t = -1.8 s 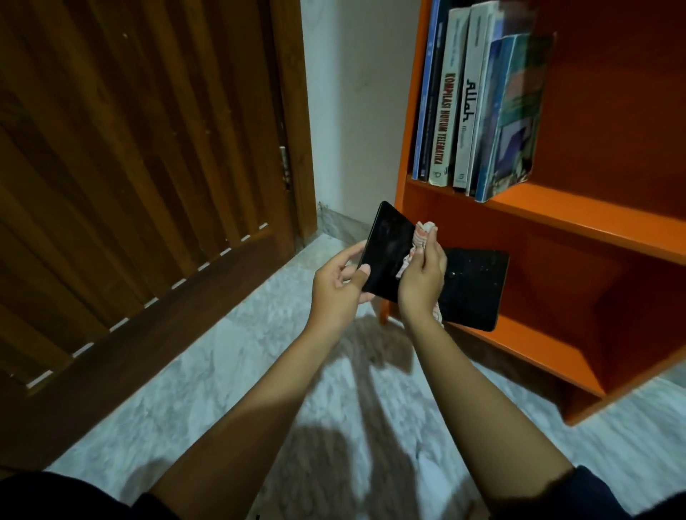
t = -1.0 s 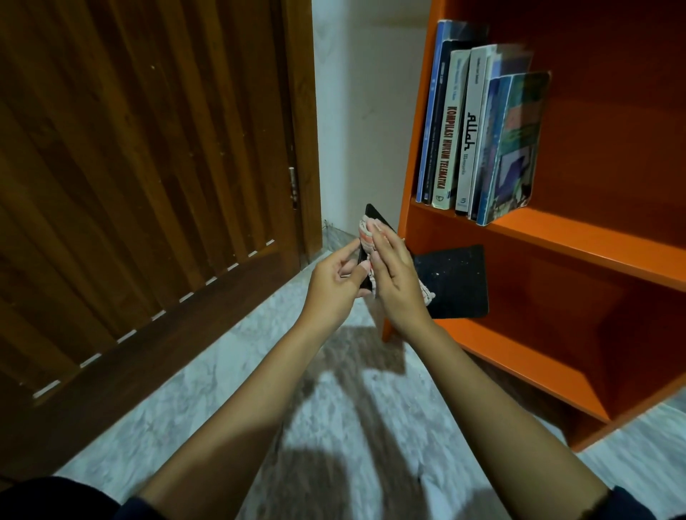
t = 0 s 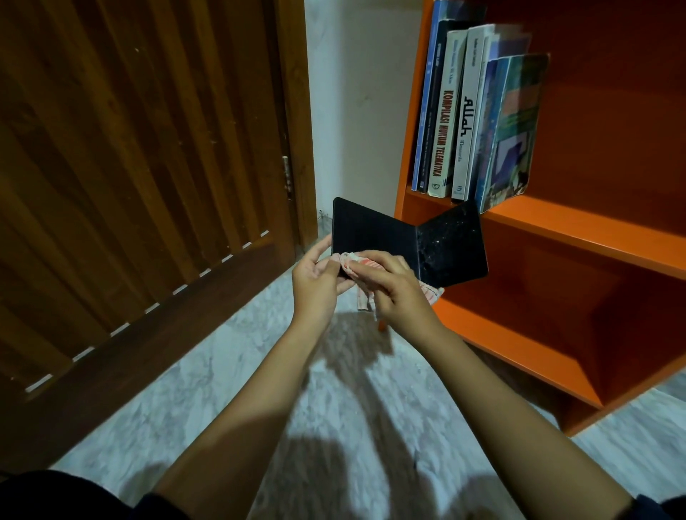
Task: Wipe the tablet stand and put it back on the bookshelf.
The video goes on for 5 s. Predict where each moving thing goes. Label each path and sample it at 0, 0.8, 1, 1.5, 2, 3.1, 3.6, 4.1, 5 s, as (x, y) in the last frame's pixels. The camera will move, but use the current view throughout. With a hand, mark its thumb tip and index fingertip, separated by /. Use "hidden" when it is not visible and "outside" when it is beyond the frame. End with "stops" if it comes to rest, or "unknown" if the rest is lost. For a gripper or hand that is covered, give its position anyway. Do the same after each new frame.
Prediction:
black L-shaped metal stand: (413, 247) (394, 249) (398, 258) (393, 251) (403, 296) (394, 259) (424, 261) (424, 266) (409, 243)
white and red checked rag: (373, 281) (402, 238) (428, 226) (448, 262) (465, 276) (388, 316) (400, 289) (406, 265) (411, 272)
left hand: (336, 258)/(332, 236) (345, 251)/(347, 224) (331, 253)/(330, 229) (323, 261)/(323, 234) (350, 274)/(348, 237) (356, 285)/(360, 262) (370, 286)/(382, 262) (378, 283)/(389, 258) (366, 260)/(374, 234)
right hand: (375, 284)/(346, 260) (411, 235)/(408, 205) (445, 214)/(442, 177) (448, 245)/(470, 220) (462, 274)/(465, 233) (391, 310)/(391, 285) (403, 285)/(402, 266) (414, 264)/(404, 241) (420, 265)/(404, 255)

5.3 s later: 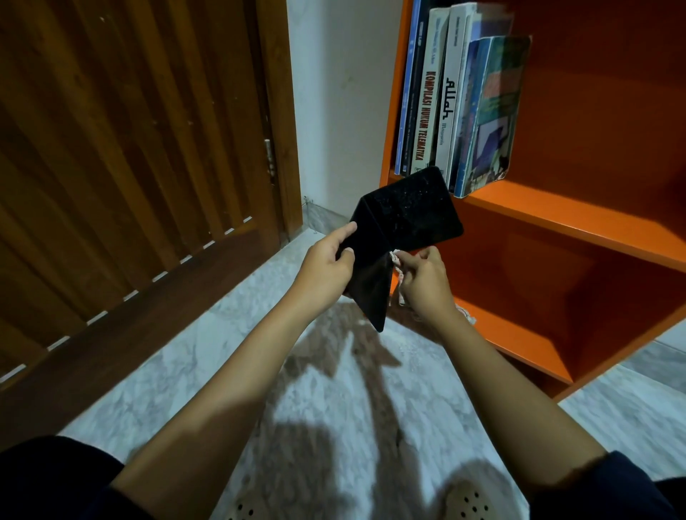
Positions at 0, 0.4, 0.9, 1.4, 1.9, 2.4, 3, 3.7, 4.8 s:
black L-shaped metal stand: (388, 234) (376, 256) (396, 253) (400, 247) (404, 236) (385, 228) (367, 245) (374, 255) (364, 260)
white and red checked rag: (401, 277) (408, 242) (455, 268) (460, 261) (446, 208) (435, 178) (400, 211) (437, 245) (453, 240)
left hand: (346, 247)/(353, 219) (343, 265)/(348, 240) (365, 247)/(388, 242) (366, 257)/(371, 231) (379, 250)/(377, 215) (362, 243)/(359, 213) (344, 252)/(344, 222) (343, 256)/(349, 229) (337, 258)/(342, 231)
right hand: (411, 269)/(398, 252) (421, 227)/(416, 206) (393, 254)/(390, 244) (402, 275)/(393, 241) (392, 211)/(380, 192) (429, 183)/(420, 154) (398, 209)/(385, 186) (387, 258)/(369, 239) (409, 256)/(387, 237)

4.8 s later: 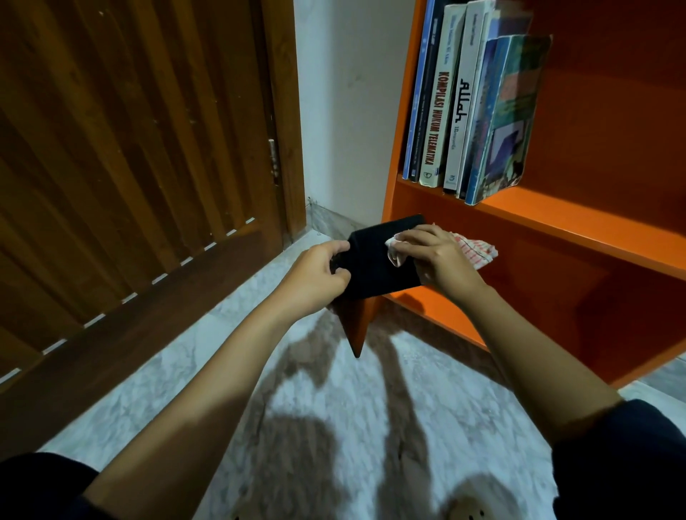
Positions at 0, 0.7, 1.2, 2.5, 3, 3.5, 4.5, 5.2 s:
black L-shaped metal stand: (370, 270) (360, 261) (356, 258) (375, 261) (387, 254) (368, 254) (379, 248) (379, 269)
white and red checked rag: (463, 249) (447, 302) (405, 300) (414, 284) (423, 238) (386, 255) (397, 193) (379, 195)
left hand: (342, 268)/(347, 238) (327, 266)/(331, 238) (313, 275)/(319, 258) (346, 252)/(339, 213) (373, 264)/(363, 211) (359, 274)/(350, 214) (364, 260)/(359, 189) (364, 266)/(362, 199)
right hand: (417, 264)/(394, 245) (396, 309)/(378, 298) (414, 293)/(401, 275) (423, 228)/(409, 226) (449, 191)/(446, 173) (398, 243)/(391, 209) (407, 190)/(404, 154) (383, 195)/(372, 160)

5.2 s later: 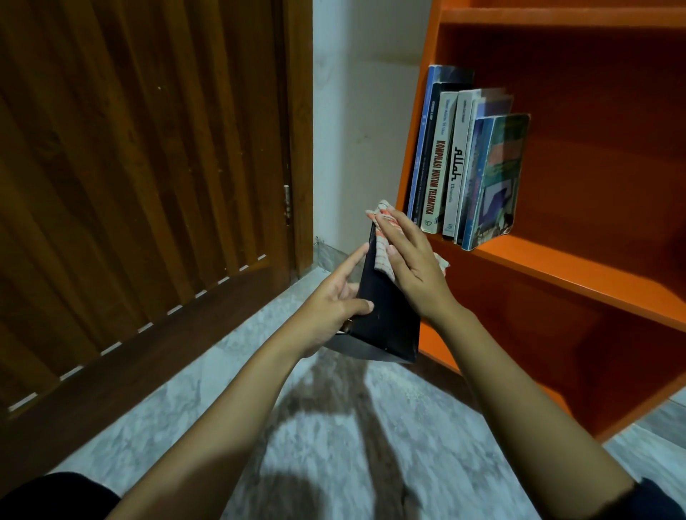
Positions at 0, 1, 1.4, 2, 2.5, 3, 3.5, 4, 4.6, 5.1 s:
black L-shaped metal stand: (386, 306) (373, 308) (360, 281) (361, 285) (381, 320) (378, 336) (371, 339) (359, 315) (364, 297) (372, 309)
white and red checked rag: (386, 241) (379, 286) (388, 308) (403, 296) (417, 297) (385, 297) (376, 306) (370, 304) (393, 321) (390, 284)
left hand: (373, 302)/(372, 244) (367, 300)/(354, 254) (355, 285)/(338, 247) (345, 246)/(325, 232) (358, 297)/(358, 261) (371, 319)/(373, 275) (361, 319)/(362, 272) (346, 310)/(341, 265) (334, 286)/(331, 260) (354, 290)/(357, 262)
right hand: (390, 241)/(380, 212) (377, 287)/(360, 263) (381, 314)/(369, 289) (408, 283)/(412, 257) (412, 274)/(416, 249) (392, 291)/(379, 269) (373, 303)/(360, 275) (368, 310)/(346, 289) (402, 324)/(391, 298) (402, 272)/(393, 249)

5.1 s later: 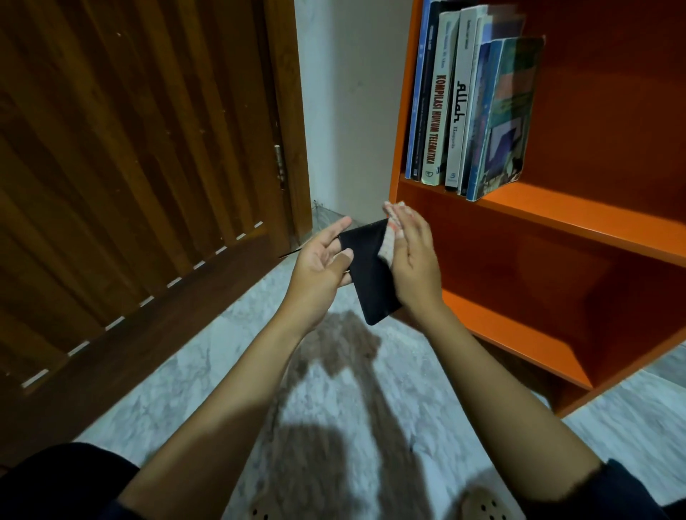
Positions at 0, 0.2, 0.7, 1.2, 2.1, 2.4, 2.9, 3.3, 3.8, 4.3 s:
black L-shaped metal stand: (370, 268) (363, 256) (363, 306) (366, 321) (428, 265) (558, 176) (602, 126) (566, 154) (568, 181) (579, 175)
white and red checked rag: (389, 241) (393, 269) (408, 404) (389, 423) (389, 423) (389, 423) hidden hidden hidden hidden
left hand: (350, 249)/(352, 218) (336, 243)/(336, 209) (341, 296)/(343, 274) (356, 312)/(356, 298) (423, 292)/(430, 256) (514, 210)/(523, 171) (479, 102)/(437, 85) (500, 117)/(430, 94) (498, 126)/(433, 94) (497, 127)/(441, 94)
right hand: (401, 228)/(391, 203) (400, 256)/(399, 232) (405, 375)/(407, 355) (402, 381)/(406, 364) (474, 259)/(469, 241) (616, 218)/(625, 186) (652, 161)/(662, 134) (595, 180)/(603, 156) (609, 162)/(599, 168) (630, 133)/(631, 135)

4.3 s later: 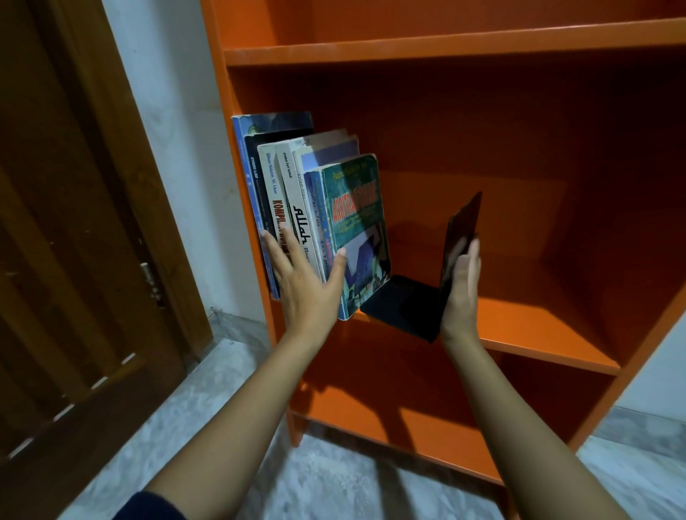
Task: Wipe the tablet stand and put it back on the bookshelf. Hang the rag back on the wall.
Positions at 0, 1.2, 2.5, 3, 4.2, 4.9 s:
black L-shaped metal stand: (437, 284) (436, 280) (383, 250) (381, 258) (359, 242) (352, 259)
row of books: (317, 217) (320, 208) (315, 204) (311, 211) (307, 201) (302, 245)
left hand: (345, 247)/(280, 218) (361, 272)/(278, 220) (354, 265)/(281, 201) (343, 258)/(286, 211) (324, 243)/(305, 202) (298, 458)/(298, 430)
right hand: (462, 251)/(474, 236) (417, 283)/(461, 228) (348, 259)/(391, 222) (379, 225)/(382, 224) (356, 228)/(358, 232) (331, 469)/(326, 458)

